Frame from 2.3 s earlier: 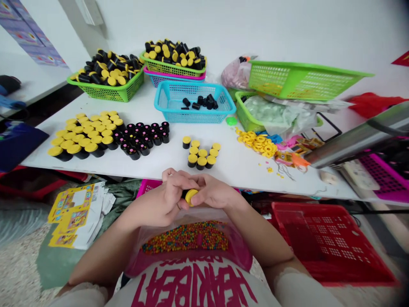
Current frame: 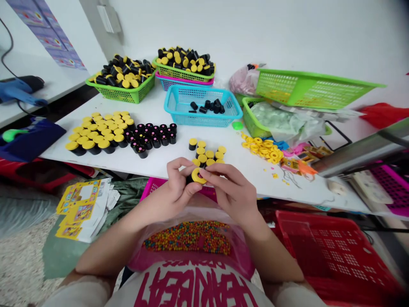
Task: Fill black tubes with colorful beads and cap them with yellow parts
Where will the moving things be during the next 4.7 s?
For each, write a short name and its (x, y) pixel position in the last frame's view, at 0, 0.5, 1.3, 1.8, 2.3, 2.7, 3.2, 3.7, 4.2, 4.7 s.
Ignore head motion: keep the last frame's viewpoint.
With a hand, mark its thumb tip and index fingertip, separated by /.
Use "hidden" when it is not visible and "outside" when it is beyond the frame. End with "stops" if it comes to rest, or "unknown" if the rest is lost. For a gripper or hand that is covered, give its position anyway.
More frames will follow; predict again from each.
black tube: (191, 178) (196, 185) (196, 197) (189, 164) (192, 170) stops
yellow flip cap: (198, 176) (197, 175) (202, 198) (189, 159) (192, 165) stops
black tube: hidden hidden hidden hidden (143, 151) (140, 151) (199, 178) (195, 183) (199, 195) (199, 199)
yellow flip cap: hidden hidden hidden hidden (247, 137) (263, 133) (207, 165) (203, 182) (200, 182) (199, 186)
left hand: (199, 184)/(197, 172) (195, 168)/(198, 172) (195, 208)/(203, 189) (187, 166)/(175, 152) (186, 164)/(175, 147) (146, 155)/(129, 144) (205, 188)/(197, 174) (200, 190)/(202, 182) (198, 173)/(204, 181) (198, 179)/(203, 182)
right hand: (218, 181)/(199, 173) (192, 199)/(195, 172) (202, 206)/(190, 186) (232, 150)/(230, 142) (247, 145)/(242, 144) (259, 132)/(260, 133) (211, 168)/(203, 162) (213, 187)/(202, 179) (197, 204)/(198, 180) (204, 203)/(201, 181)

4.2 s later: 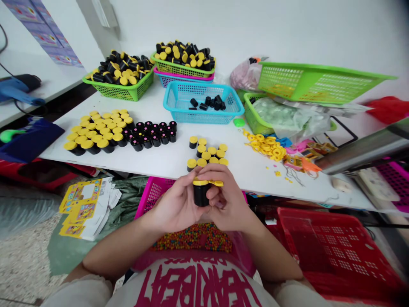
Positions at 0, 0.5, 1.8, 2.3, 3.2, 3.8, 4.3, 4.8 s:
black tube: (201, 195) (200, 198) (185, 195) (185, 168) (188, 167) stops
yellow flip cap: (201, 182) (200, 187) (195, 198) (186, 162) (190, 161) stops
black tube: hidden hidden hidden hidden (172, 134) (190, 155) (193, 176) (194, 186)
yellow flip cap: hidden hidden hidden (253, 142) (259, 138) (222, 153) (197, 173) (189, 174)
left hand: (198, 173)/(205, 181) (199, 179)/(204, 182) (193, 212)/(194, 168) (190, 169)/(177, 142) (175, 139)/(176, 133) (198, 163)/(207, 143) (192, 179)/(192, 156) (188, 161)/(195, 155)
right hand: (198, 204)/(199, 180) (206, 203)/(202, 181) (195, 204)/(185, 190) (258, 146)/(250, 140) (263, 138)/(258, 135) (226, 157)/(223, 150) (200, 174)/(196, 168) (194, 190)/(185, 175)

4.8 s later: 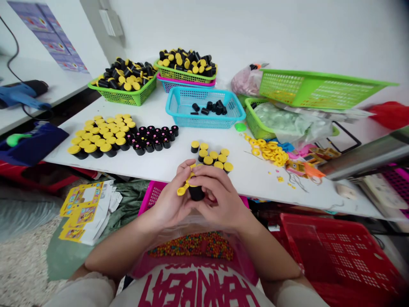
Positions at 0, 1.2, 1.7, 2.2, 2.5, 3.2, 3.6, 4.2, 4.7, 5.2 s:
black tube: (196, 192) (204, 195) (201, 197) (202, 195) (201, 194) (210, 178) (184, 172) (188, 167) stops
yellow flip cap: (191, 180) (201, 183) (200, 185) (197, 185) (197, 185) (216, 179) (184, 167) (188, 161) stops
black tube: hidden hidden hidden hidden hidden hidden hidden (164, 141) (176, 146) (193, 183)
yellow flip cap: hidden hidden hidden hidden hidden hidden (253, 142) (254, 141) (245, 149) (203, 187)
left hand: (191, 167)/(197, 161) (195, 173)/(196, 169) (189, 173)/(192, 163) (196, 168)/(202, 173) (196, 172)/(200, 172) (200, 183)/(197, 169) (185, 172)/(171, 144) (171, 142)/(158, 138) (184, 148)/(174, 145) (196, 194)/(199, 180)
right hand: (196, 197)/(187, 182) (204, 189)/(201, 186) (201, 193)/(199, 190) (197, 199)/(195, 180) (194, 203)/(195, 182) (195, 180)/(187, 167) (254, 146)/(256, 146) (262, 142)/(255, 141) (255, 152)/(249, 151) (220, 202)/(214, 200)

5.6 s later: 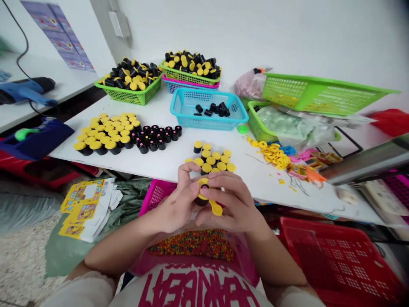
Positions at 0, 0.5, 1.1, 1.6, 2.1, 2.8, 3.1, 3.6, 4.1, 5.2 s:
black tube: (201, 199) (209, 199) (212, 189) (190, 171) (194, 168) stops
yellow flip cap: (204, 188) (205, 186) (224, 192) (191, 166) (194, 162) stops
black tube: hidden hidden hidden hidden (161, 144) (180, 156) (204, 185) (200, 198) (202, 200) (201, 189)
yellow flip cap: hidden hidden hidden hidden (272, 139) (238, 156) (219, 182) (212, 186) (214, 183) (227, 186)
left hand: (197, 181)/(199, 174) (199, 176)/(206, 177) (203, 200)/(209, 183) (186, 172)/(174, 147) (179, 153)/(166, 138) (186, 163)/(176, 155) (216, 199)/(207, 187) (198, 181)/(196, 175) (206, 173)/(201, 173) unknown
right hand: (206, 207)/(203, 191) (207, 203)/(206, 182) (204, 201)/(196, 188) unknown

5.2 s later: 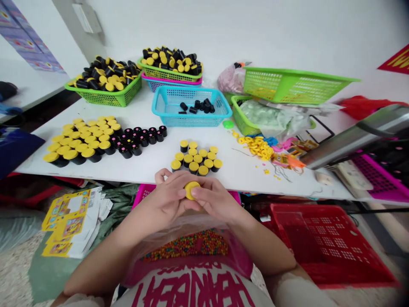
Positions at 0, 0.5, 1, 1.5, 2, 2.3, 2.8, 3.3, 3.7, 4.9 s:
black tube: (187, 190) (167, 173) (177, 171) stops
yellow flip cap: (192, 190) (167, 168) (171, 165) stops
black tube: hidden hidden (134, 150) (142, 154) (182, 185) (180, 188) (178, 197) (184, 206) (176, 200) (169, 171)
yellow flip cap: hidden (241, 139) (251, 136) (239, 136) (191, 178) (189, 184) (180, 186) (186, 193) (184, 200) (170, 165)
right hand: (188, 194)/(177, 189) (240, 143)/(241, 141) (247, 137)/(250, 132) (241, 136)/(235, 134) (198, 172)/(200, 169) (196, 180)/(202, 182) (184, 210)/(181, 186) (192, 219)/(184, 190) (185, 206)/(177, 196) (243, 141)/(244, 136)

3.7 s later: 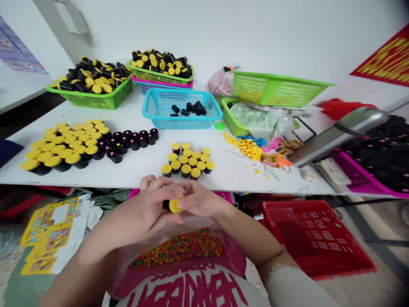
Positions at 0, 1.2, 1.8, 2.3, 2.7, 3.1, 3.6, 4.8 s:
black tube: (167, 205) (159, 175) stops
yellow flip cap: (176, 205) (161, 168) stops
black tube: (116, 157) (112, 156) (179, 189) (179, 202) (184, 208) (179, 206) hidden (167, 176)
yellow flip cap: hidden (230, 141) (191, 185) (181, 192) (184, 195) (188, 207) hidden (167, 170)
left hand: (185, 219)/(187, 199) (121, 158)/(108, 152) (189, 200)/(190, 180) (173, 183)/(175, 176) (179, 186)/(187, 179) (181, 219)/(183, 197) unknown
right hand: (178, 210)/(169, 200) (234, 142)/(235, 138) (192, 178)/(194, 179) (181, 209)/(178, 192) (192, 207)/(183, 194) (192, 211)/(181, 178) (198, 161)/(193, 153) (214, 135)/(214, 136)

